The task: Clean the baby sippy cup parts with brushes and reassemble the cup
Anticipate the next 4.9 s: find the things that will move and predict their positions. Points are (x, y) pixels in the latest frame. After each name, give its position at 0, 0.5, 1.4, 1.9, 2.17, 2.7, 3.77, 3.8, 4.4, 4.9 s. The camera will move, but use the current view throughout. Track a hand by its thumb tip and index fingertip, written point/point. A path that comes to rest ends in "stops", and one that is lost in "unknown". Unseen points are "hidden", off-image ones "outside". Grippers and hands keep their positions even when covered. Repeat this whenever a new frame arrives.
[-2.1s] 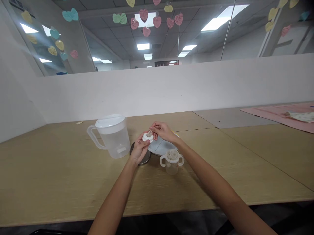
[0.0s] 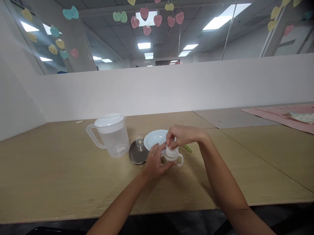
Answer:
left hand: (174, 164)/(168, 145) (174, 163)/(168, 147) (172, 164)/(167, 147) (170, 164)/(165, 149) (170, 164)/(163, 150) (170, 164)/(163, 152) (173, 165)/(165, 151) (173, 165)/(165, 150) (140, 147)/(143, 140) (139, 142)/(133, 134)
right hand: (173, 148)/(170, 149) (169, 147)/(170, 142) (174, 148)/(166, 152) (174, 147)/(162, 151) (166, 151)/(162, 147) (164, 158)/(158, 144) (165, 157)/(162, 148) (165, 157)/(162, 148) (164, 158)/(160, 145) (158, 151)/(160, 138)

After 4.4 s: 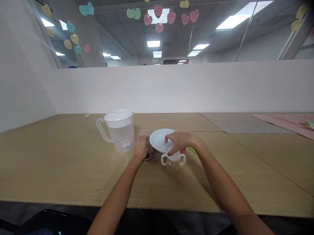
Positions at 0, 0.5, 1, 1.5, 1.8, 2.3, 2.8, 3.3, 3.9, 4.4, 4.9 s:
clear dome cap: (143, 138) (142, 137) (162, 132) (175, 142) (174, 146) (174, 147) (175, 148) (173, 147) (173, 146) (181, 132) hidden
left hand: (145, 144)/(148, 137) (145, 139)/(139, 130) (164, 147)/(153, 132) (179, 164)/(170, 141) (179, 161)/(173, 147) (178, 158)/(173, 152) (169, 157)/(162, 136) (177, 162)/(172, 151) (177, 162)/(170, 153) (179, 163)/(172, 151) (178, 162)/(173, 150)
right hand: (170, 157)/(166, 143) (164, 149)/(166, 136) (161, 138)/(155, 127) (175, 153)/(168, 144) (176, 155)/(171, 144) (174, 156)/(171, 145) (190, 128)/(187, 124) (172, 157)/(172, 144) (172, 154)/(170, 145) (183, 136)/(179, 129) (172, 145)/(170, 140)

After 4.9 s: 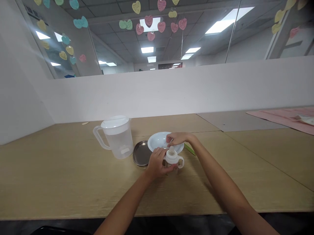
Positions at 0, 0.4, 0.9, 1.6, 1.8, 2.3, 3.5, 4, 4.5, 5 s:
white screw collar ring: (172, 155) (171, 155) (169, 155) (171, 154) (173, 154) (174, 153) (163, 136) (168, 132) (172, 130) (167, 134)
silicone nipple with straw: (172, 150) hidden hidden hidden (173, 151) (173, 148) (163, 132) (169, 128) (173, 126) (168, 130)
left hand: (177, 165)/(171, 153) (177, 166)/(172, 152) (177, 167)/(172, 153) (176, 167)/(172, 155) (178, 167)/(172, 153) (177, 166)/(172, 154) (162, 149)/(163, 147) (162, 149)/(164, 149) (162, 149)/(164, 148) (159, 147)/(159, 141)
right hand: (170, 148)/(168, 143) (168, 160)/(168, 154) (170, 161)/(167, 155) (171, 160)/(161, 152) (169, 150)/(171, 146) (178, 145)/(167, 147) (163, 128)/(163, 127) (171, 126)/(171, 125) (175, 123)/(174, 122) (167, 128)/(167, 126)

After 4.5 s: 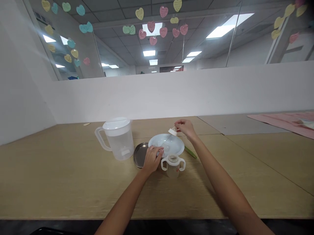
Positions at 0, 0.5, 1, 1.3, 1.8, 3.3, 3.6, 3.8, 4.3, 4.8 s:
white screw collar ring: (173, 132) (168, 136) (157, 140) (158, 145) (160, 147) stops
silicone nipple with straw: (174, 129) (169, 132) (163, 138) (159, 142) (169, 138) (168, 144) stops
translucent lidded pitcher: (119, 139) (119, 139) (119, 139) (119, 139) (119, 139) hidden (123, 133) (129, 129) (130, 130) (134, 131)
left hand: (163, 151)/(164, 150) (160, 149)/(160, 143) (159, 147)/(156, 139) (161, 149)/(159, 141) (163, 151)/(160, 143) unknown
right hand: (175, 126)/(175, 125) (168, 130)/(168, 128) (154, 143)/(153, 138) (158, 143)/(157, 146) (168, 136)/(167, 134) (187, 121)/(184, 121) (195, 139)/(193, 140) (196, 145)/(195, 146) (194, 147)/(193, 147) (193, 146)/(192, 146)

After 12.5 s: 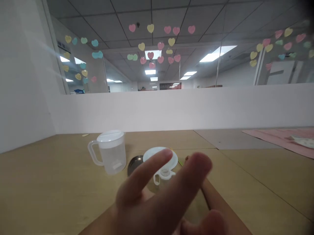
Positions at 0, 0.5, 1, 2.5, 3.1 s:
green-handled yellow sponge brush: hidden (180, 163) hidden (168, 157) (166, 153)

